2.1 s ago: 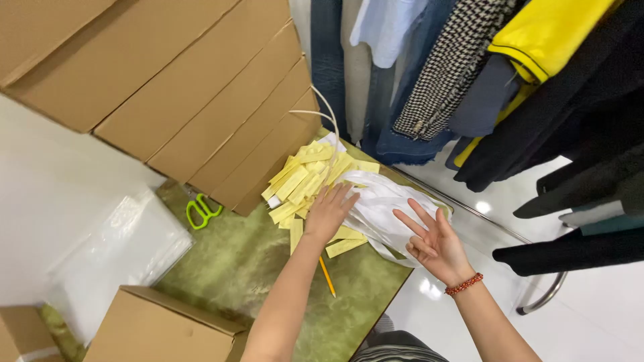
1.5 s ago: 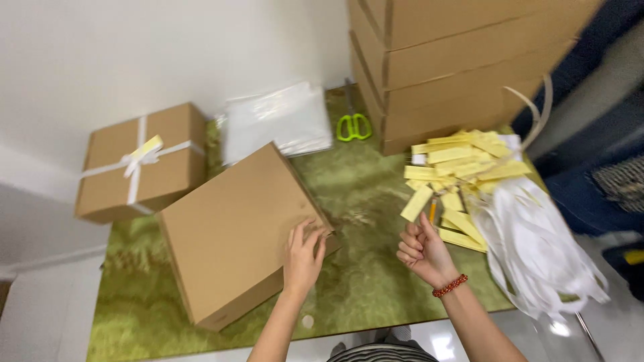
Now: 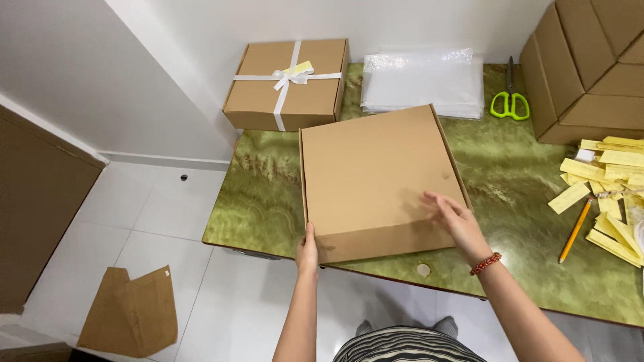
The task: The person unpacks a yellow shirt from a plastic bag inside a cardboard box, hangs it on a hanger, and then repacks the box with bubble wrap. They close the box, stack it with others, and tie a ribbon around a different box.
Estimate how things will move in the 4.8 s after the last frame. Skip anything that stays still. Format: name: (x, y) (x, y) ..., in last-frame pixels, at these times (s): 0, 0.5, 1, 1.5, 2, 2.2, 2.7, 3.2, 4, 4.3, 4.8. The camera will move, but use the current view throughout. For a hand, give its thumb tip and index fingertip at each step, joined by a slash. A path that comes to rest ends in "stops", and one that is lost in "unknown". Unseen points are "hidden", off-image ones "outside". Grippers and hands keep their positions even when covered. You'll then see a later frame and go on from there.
plain cardboard box with hinged lid: (380, 186) (353, 216) (343, 217) (344, 208) (336, 161) (330, 155) (330, 158) stops
clear plastic zip bag: hidden hidden hidden (342, 195) (342, 195) (342, 195) (342, 195) (337, 190) (328, 160) (330, 164) (358, 216)
left hand: (312, 221)/(310, 236) (276, 250)/(274, 267) (251, 262)/(267, 281) (202, 206)/(232, 218) (277, 235)/(265, 219) (276, 233)/(265, 216) (271, 250)/(259, 214) (292, 218)/(294, 198) (267, 179)/(245, 159) (254, 163)/(238, 147) (271, 220)/(261, 201)
right hand: (436, 196)/(425, 193) (428, 207)/(424, 193) (420, 204)/(418, 194) (410, 165)/(413, 160) (386, 100)/(388, 90) (375, 99)/(375, 86) (369, 96)/(369, 88) (386, 207)/(374, 161) (375, 128)/(381, 99) (383, 104)/(383, 82) (435, 183)/(436, 160)

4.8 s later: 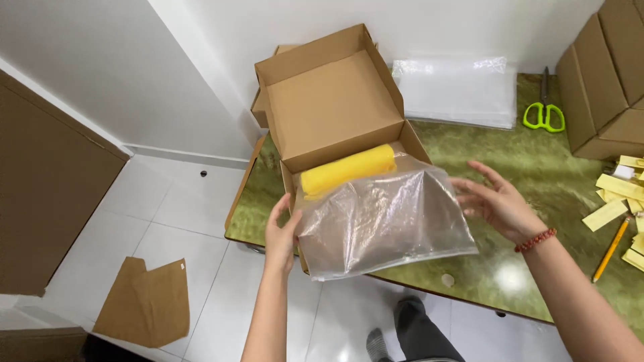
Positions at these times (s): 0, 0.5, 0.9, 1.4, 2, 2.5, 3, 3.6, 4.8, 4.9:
clear plastic zip bag: (380, 216) (375, 226) (377, 227) (386, 229) (393, 233) (383, 233) (375, 235) (375, 234) (394, 235) (396, 236)
left hand: (301, 212)/(290, 194) (326, 295)/(313, 289) (343, 326)/(341, 326) (353, 332)/(362, 352) (361, 339)/(371, 359) (344, 338)/(351, 361) (340, 337)/(346, 359) (337, 333)/(333, 339) (395, 298)/(388, 296) (401, 288)/(391, 285)
right hand: (466, 185)/(466, 164) (457, 283)/(455, 266) (467, 288)/(465, 281) (383, 336)/(380, 332) (368, 347)/(368, 357) (417, 311)/(412, 317) (471, 276)/(471, 277) (454, 297)/(456, 289) (497, 281)/(506, 281) (468, 304)/(475, 293)

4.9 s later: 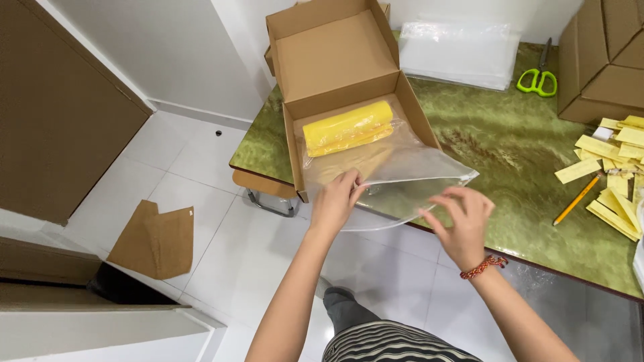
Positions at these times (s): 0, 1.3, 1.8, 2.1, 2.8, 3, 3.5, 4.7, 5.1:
clear plastic zip bag: (377, 169) (390, 181) (404, 190) (402, 186) (407, 172) (399, 155) (404, 147) (370, 153) (375, 150)
yellow polo shirt: (348, 128) (348, 128) (354, 126) (354, 123) (363, 118) (363, 98) (365, 86) (356, 117) (358, 118)
left hand: (366, 188)/(358, 186) (341, 115)/(334, 128) (327, 112)/(328, 110) (339, 117)/(338, 117) (314, 95)/(309, 87) (306, 85)/(293, 97) (292, 89)/(296, 92) (264, 67)/(263, 68) (307, 24)/(312, 38)
right hand: (424, 209)/(431, 198) (362, 152)/(361, 138) (358, 128)/(364, 146) (345, 102)/(360, 125) (353, 108)/(367, 114) (354, 85)/(361, 93) (358, 80)/(367, 79) (350, 109)/(353, 108) (356, 118)/(356, 108)

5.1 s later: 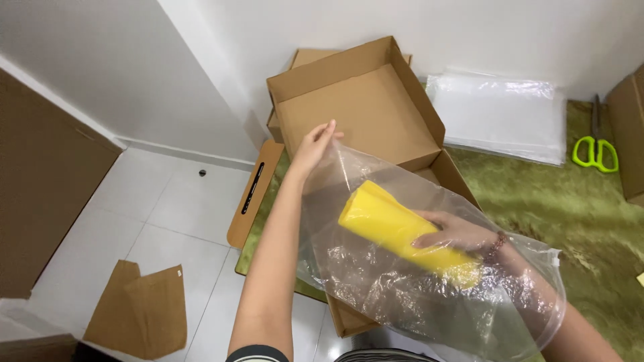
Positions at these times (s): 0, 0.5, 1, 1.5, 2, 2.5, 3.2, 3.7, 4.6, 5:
clear plastic zip bag: (423, 256) (399, 228) (363, 224) (344, 226) (337, 210) (337, 210) hidden hidden hidden hidden
yellow polo shirt: (408, 231) (429, 217) (460, 208) (482, 209) (471, 234) outside outside hidden hidden outside
left hand: (338, 119)/(336, 124) (307, 124)/(309, 128) (256, 149)/(258, 159) (236, 167)/(240, 174) (336, 191)/(330, 177) outside/(618, 294) outside unknown
right hand: (414, 248)/(402, 215) (431, 226)/(430, 208) (451, 211)/(460, 196) (474, 211)/(498, 186) (452, 232)/(474, 205) outside outside outside outside outside

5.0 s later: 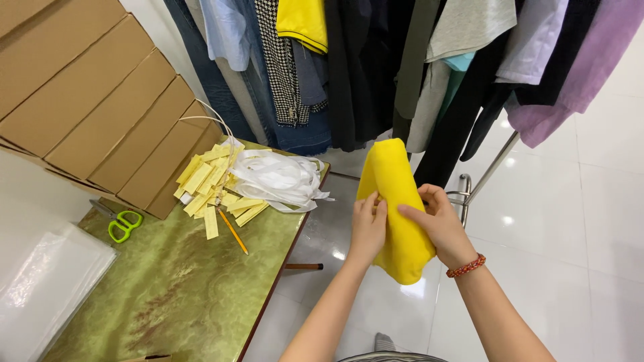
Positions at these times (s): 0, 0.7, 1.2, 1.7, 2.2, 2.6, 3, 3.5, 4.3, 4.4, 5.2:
yellow polo shirt: (396, 211) (383, 219) (395, 207) (411, 207) (429, 170) (441, 138) (421, 80) (388, 57) (400, 46) (400, 46) (434, 194)
silver wire hanger: hidden hidden hidden hidden outside outside outside outside outside outside (529, 140)
left hand: (382, 201)/(376, 192) (365, 189)/(386, 195) (379, 185)/(378, 182) (430, 208)/(409, 184) (411, 148)/(418, 146) (387, 64)/(394, 63) outside outside outside outside (482, 131)/(490, 138)
right hand: (393, 209)/(414, 192) (389, 213)/(391, 199) (405, 200)/(409, 184) (399, 200)/(434, 152) (453, 156)/(446, 143) (520, 88)/(513, 82) outside outside outside outside (504, 204)/(517, 191)

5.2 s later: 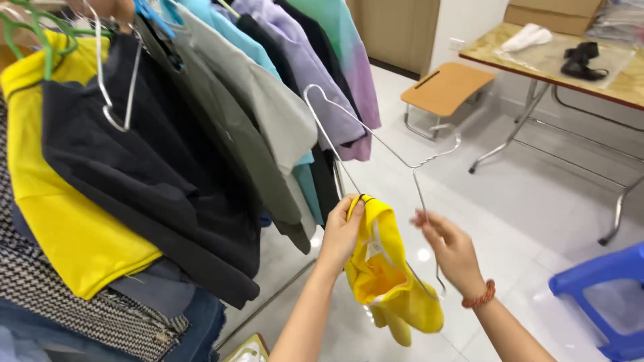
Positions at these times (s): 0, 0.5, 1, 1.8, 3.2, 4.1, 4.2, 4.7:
yellow polo shirt: (387, 271) (389, 300) (369, 268) (377, 289) (415, 302) (402, 297) (394, 292) (385, 280)
silver wire hanger: (387, 181) (414, 212) (524, 197) (404, 240) (425, 261) (391, 241) (398, 239) (377, 225)
left hand: (361, 201)/(369, 200) (388, 228)/(393, 226) (362, 215)/(366, 213) (329, 235)/(331, 235) (323, 218)/(325, 221) (360, 264)/(353, 266) (345, 252)/(340, 252) (317, 231)/(321, 223)
right hand: (423, 228)/(416, 213) (465, 192)/(440, 196) (494, 179)/(494, 202) (419, 221)/(414, 236) (444, 265)/(460, 272) (386, 232)/(394, 239) (391, 230)/(399, 239) (460, 202)/(445, 199)

